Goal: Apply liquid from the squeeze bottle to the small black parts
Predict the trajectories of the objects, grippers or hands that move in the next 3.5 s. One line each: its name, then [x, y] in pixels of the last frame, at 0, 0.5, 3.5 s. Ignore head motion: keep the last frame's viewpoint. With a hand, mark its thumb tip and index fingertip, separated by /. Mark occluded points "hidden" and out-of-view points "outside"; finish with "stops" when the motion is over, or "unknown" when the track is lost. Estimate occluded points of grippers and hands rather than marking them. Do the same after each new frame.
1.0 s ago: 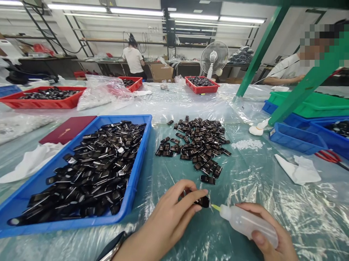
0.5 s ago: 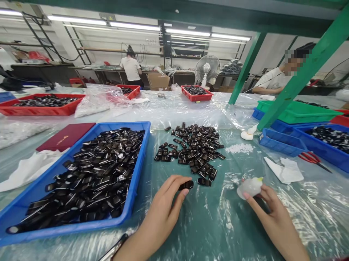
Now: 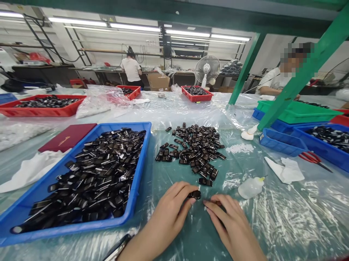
left hand: [193, 198]/[202, 191] [194, 200]/[203, 194] [200, 191]/[200, 192]
right hand: [212, 212]/[201, 205] [208, 210]/[202, 214] [242, 190]/[242, 186]

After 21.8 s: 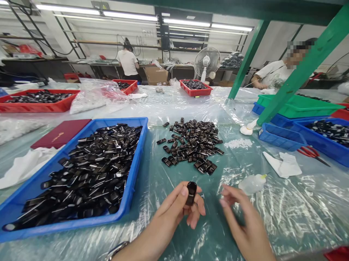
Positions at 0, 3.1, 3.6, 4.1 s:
small glossy black part: hidden hidden [169, 159] [177, 179]

